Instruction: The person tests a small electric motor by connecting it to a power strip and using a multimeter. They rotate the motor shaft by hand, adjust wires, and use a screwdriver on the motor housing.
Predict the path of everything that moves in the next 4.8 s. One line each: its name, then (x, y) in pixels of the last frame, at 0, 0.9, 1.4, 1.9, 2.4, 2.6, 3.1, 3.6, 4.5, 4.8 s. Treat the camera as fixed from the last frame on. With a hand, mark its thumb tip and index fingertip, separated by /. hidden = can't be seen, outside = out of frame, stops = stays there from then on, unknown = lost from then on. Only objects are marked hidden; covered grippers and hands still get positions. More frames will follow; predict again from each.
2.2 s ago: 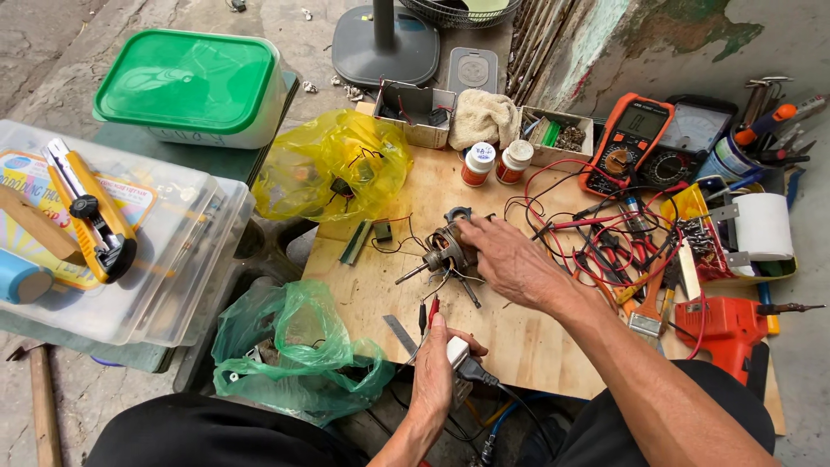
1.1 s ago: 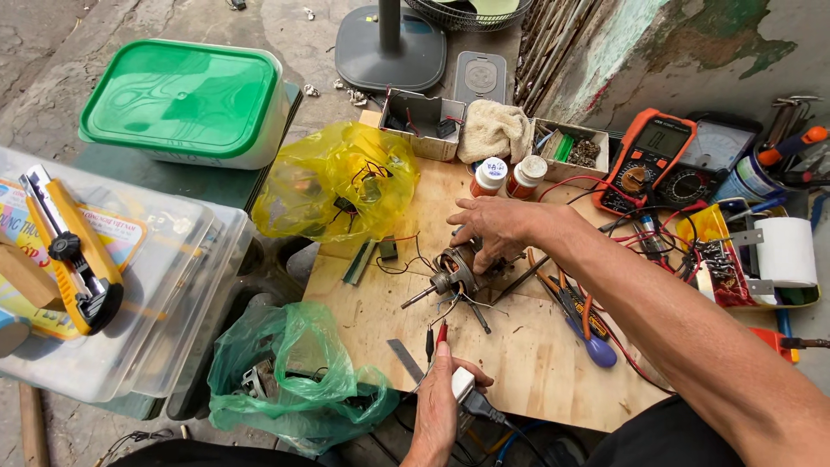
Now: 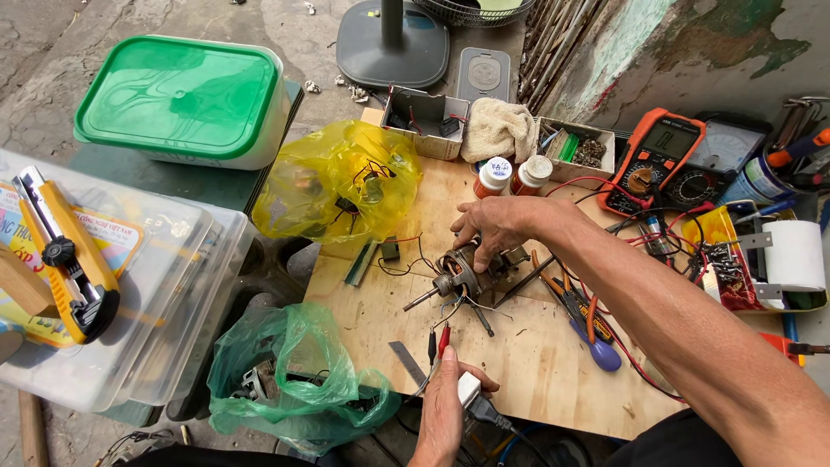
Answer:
white power strip: (467, 389) (482, 393) (518, 392) (565, 363) (558, 349) stops
black plug with cord: (484, 410) (484, 410) (533, 389) (578, 346) (570, 326) stops
left hand: (445, 349)/(495, 386) (466, 357)/(513, 398) (501, 363)/(527, 369) (553, 418)/(540, 385) (564, 435)/(557, 378) (554, 433)/(549, 380) (453, 360)/(458, 367) (389, 339)/(389, 333) (424, 300)/(420, 296) (423, 299)/(422, 294)
right hand: (482, 271)/(454, 247) (533, 391)/(529, 375) (539, 401)/(557, 422) (595, 351)/(608, 387) (593, 340)/(584, 325) (590, 340)/(583, 325) (581, 343)/(582, 328) (582, 348)/(590, 328) (587, 352)/(590, 349) (585, 349)/(590, 343)

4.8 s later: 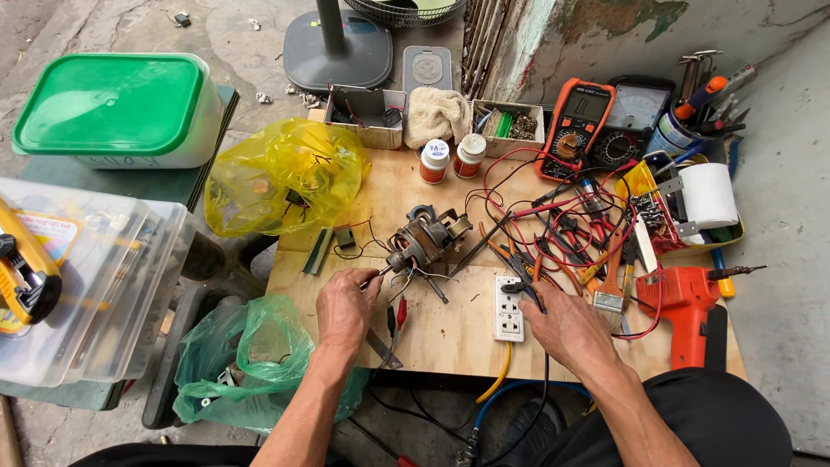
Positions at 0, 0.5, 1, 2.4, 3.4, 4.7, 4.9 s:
left hand: (379, 279)/(377, 275) (380, 279)/(379, 274) (378, 278)/(377, 274) (425, 236)/(400, 187) (430, 247)/(405, 164) stops
right hand: (523, 299)/(533, 297) (521, 299)/(534, 293) (524, 301)/(535, 291) (531, 300)/(538, 292) (529, 302)/(540, 285) (527, 288)/(535, 301) (533, 285)/(535, 300)

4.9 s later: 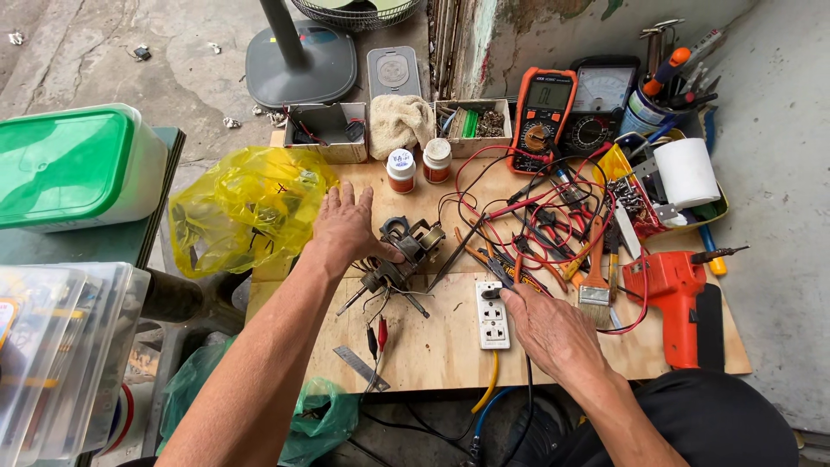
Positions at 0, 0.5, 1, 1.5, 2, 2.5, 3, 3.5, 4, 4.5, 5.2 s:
white power strip: (492, 315) (492, 315) (486, 324) (477, 329) stops
black plug with cord: (493, 294) (491, 298) (490, 301) (478, 312) (478, 312) (478, 311) (477, 311) (478, 311) (477, 311) (478, 311) (485, 307)
left hand: (402, 264)/(368, 186) (479, 313)/(477, 315) (485, 384)/(473, 340) (481, 363)/(462, 323) (481, 364)/(463, 323) (480, 366)/(463, 323) (477, 365)/(462, 324) (478, 365)/(462, 324) (477, 366)/(463, 324) (478, 366)/(462, 324) (461, 362)/(465, 319)
right hand: (508, 294)/(514, 306) (536, 310)/(527, 291) (495, 301)/(493, 295) (482, 316)/(486, 308) (481, 317)/(487, 311) (481, 319)/(485, 311) (480, 318)/(486, 312) (480, 318)/(486, 311) (480, 319)/(484, 311) (479, 320)/(485, 311) (483, 315)/(490, 305)

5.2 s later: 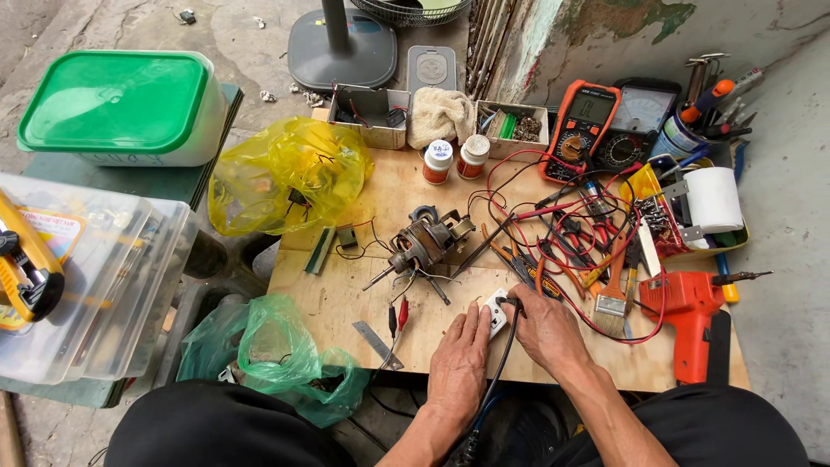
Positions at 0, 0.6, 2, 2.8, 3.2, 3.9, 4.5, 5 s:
right hand: (504, 308)/(511, 299) (521, 274)/(499, 227) (449, 268)/(409, 220) (455, 269)/(414, 220) (453, 271)/(412, 221) (453, 271)/(414, 221) (450, 263)/(416, 211) (534, 309)/(522, 287)

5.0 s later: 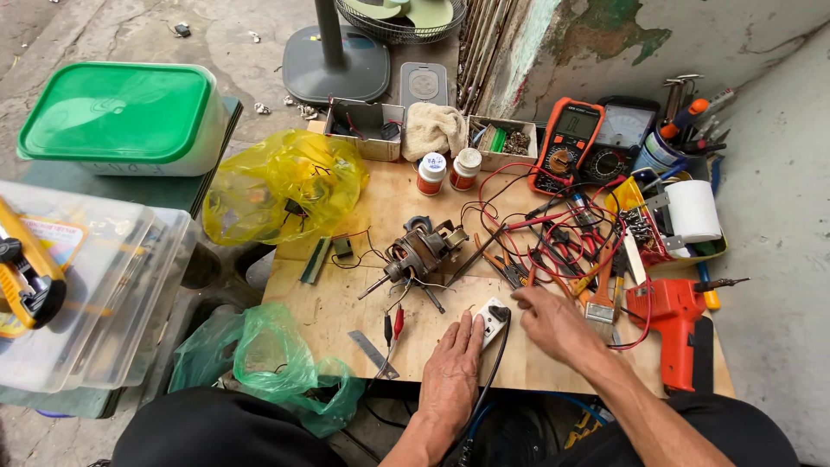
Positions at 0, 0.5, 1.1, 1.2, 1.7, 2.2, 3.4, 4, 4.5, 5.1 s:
black plug with cord: (499, 313) (499, 311) (496, 311) (496, 311) (494, 310) (495, 310) (510, 298) (519, 318) stops
left hand: (465, 360)/(480, 317) (468, 362)/(480, 317) (473, 359)/(481, 318) (474, 360)/(481, 318) (482, 357)/(480, 319) (483, 358)/(481, 318) (467, 368)/(480, 317) (481, 362)/(481, 319) (492, 384)/(482, 325) (495, 370)/(482, 325)
right hand: (525, 316)/(513, 296) (497, 318)/(503, 318) (495, 317)/(506, 314) (495, 317)/(508, 315) (495, 314)/(507, 317) (494, 316)/(506, 314) (504, 304)/(514, 298) (573, 305)/(562, 316) (694, 177)/(703, 148) (670, 168)/(663, 169)

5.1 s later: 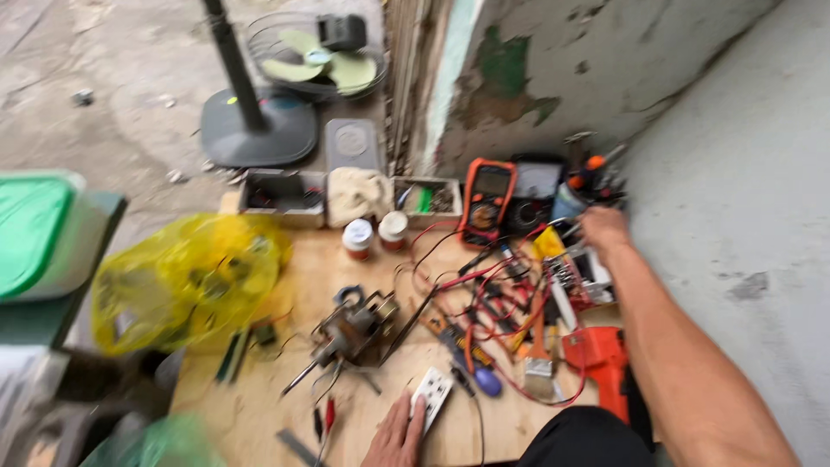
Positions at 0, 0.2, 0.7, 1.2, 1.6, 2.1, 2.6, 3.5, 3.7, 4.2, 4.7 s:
blue and silver marker pen: hidden (607, 199) (436, 359) (385, 346) (377, 345) (339, 436) (325, 415) (433, 309) (417, 308) (405, 311) (403, 312)
blue pen cap: hidden hidden (407, 408) hidden hidden hidden hidden (268, 390) (296, 386) hidden hidden
left hand: (441, 451)/(423, 402) outside/(422, 401) (406, 438)/(401, 383) (373, 405)/(383, 399) (369, 402)/(375, 417) (294, 373)/(332, 377) (291, 369)/(318, 371) (294, 368)/(302, 360) (316, 370)/(313, 356) (336, 373)/(335, 352) (337, 374)/(335, 352)
right hand: (582, 218)/(576, 220) (623, 183)/(635, 179) (450, 331)/(460, 298) (375, 361)/(365, 348) (369, 356)/(363, 362) (312, 423)/(340, 460) (314, 427)/(339, 447) (406, 308)/(396, 313) (391, 313)/(388, 296) (383, 313)/(381, 314) (381, 314)/(382, 311)

